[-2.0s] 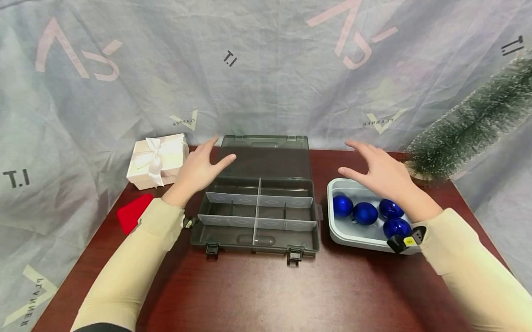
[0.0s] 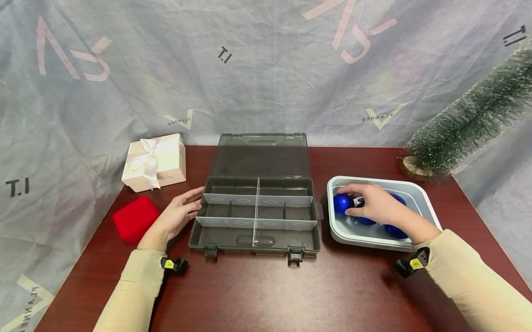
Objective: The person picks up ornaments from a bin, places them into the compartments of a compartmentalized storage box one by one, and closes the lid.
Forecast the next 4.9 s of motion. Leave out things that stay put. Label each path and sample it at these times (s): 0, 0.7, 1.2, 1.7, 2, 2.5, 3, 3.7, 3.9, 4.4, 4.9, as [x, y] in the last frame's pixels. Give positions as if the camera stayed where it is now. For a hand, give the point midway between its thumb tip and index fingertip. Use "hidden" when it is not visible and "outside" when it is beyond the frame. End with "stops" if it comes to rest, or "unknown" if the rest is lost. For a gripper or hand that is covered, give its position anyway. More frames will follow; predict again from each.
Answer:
matte blue ball ornament: [343, 204] [348, 196] [337, 185] [293, 181] [266, 179] [239, 179] [234, 181] [234, 188] [240, 189] [248, 189] [248, 189]
right hand: [344, 202] [352, 195] [342, 186] [297, 181] [271, 179] [242, 178] [237, 180] [239, 183] [241, 179] [271, 177] [325, 182]

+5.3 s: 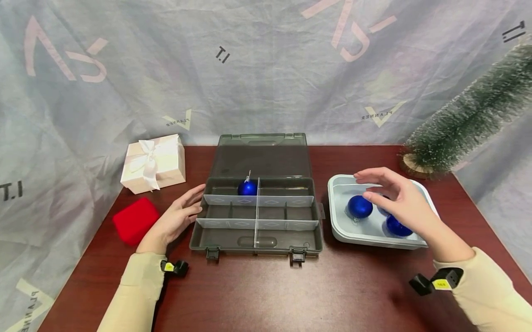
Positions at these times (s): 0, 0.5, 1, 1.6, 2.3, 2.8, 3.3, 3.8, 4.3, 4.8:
matte blue ball ornament: [360, 207] [360, 207] [359, 205] [360, 194] [328, 165] [297, 168] [287, 181] [284, 188] [279, 190] [275, 190]
right hand: [365, 185] [365, 191] [357, 204] [361, 192] [333, 161] [302, 165] [291, 178] [289, 186] [292, 188] [305, 170]

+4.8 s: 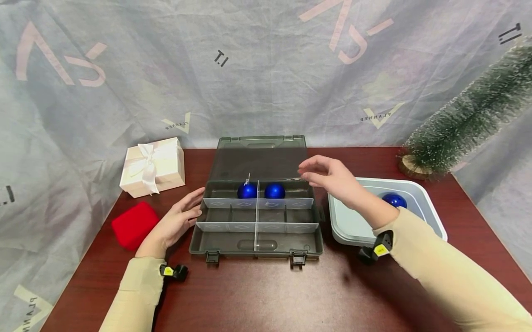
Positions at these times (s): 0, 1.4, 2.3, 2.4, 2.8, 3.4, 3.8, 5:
glossy blue ball ornament: [394, 203] [394, 203] [385, 204] [381, 205] [375, 203] [363, 180] [329, 178] [222, 198]
right hand: [304, 172] [405, 186] [389, 199] [385, 199] [379, 198] [372, 177] [337, 174] [228, 194]

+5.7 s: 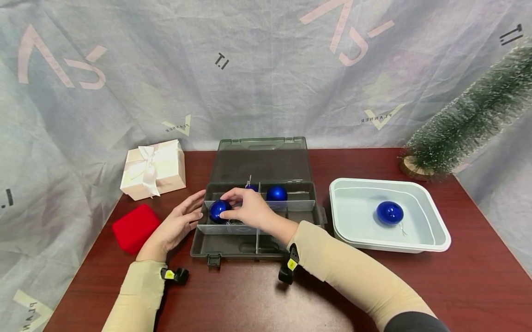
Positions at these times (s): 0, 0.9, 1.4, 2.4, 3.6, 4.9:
glossy blue ball ornament: [390, 213] [390, 213] [390, 213] [390, 213] [390, 213] [308, 177]
right hand: [223, 209] [222, 203] [248, 195] [383, 172] [394, 208] [314, 176]

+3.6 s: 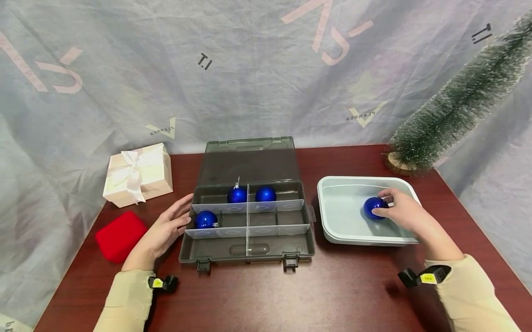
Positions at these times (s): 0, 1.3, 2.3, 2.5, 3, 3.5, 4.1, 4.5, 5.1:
glossy blue ball ornament: [376, 208] [295, 177] [229, 204] [229, 208] [231, 213] [236, 218] stops
left hand: [195, 207] [194, 207] [194, 206] [195, 206] [195, 206] [195, 206] [194, 206] [194, 205] [189, 196]
right hand: [380, 204] [300, 175] [234, 202] [234, 206] [234, 212] [235, 215] [241, 205] [259, 195] [287, 184]

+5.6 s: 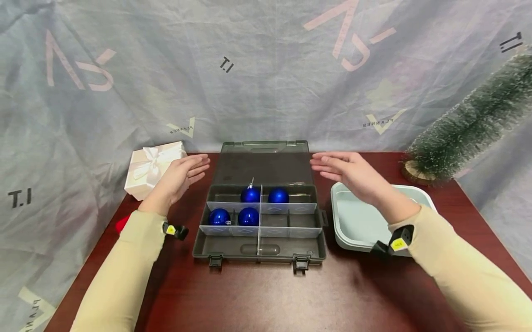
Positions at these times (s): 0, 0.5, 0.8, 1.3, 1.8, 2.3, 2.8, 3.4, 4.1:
translucent gray storage box lid: [263, 162] [263, 162] [263, 162] [265, 161] [265, 153] [265, 144] [264, 143] [263, 146] [263, 152]
left hand: [207, 158] [215, 162] [215, 167] [216, 166] [217, 160] [215, 153] [214, 150] [208, 147] [200, 145]
right hand: [320, 158] [321, 158] [317, 169] [314, 170] [315, 163] [318, 157] [320, 157] [321, 157] [328, 146]

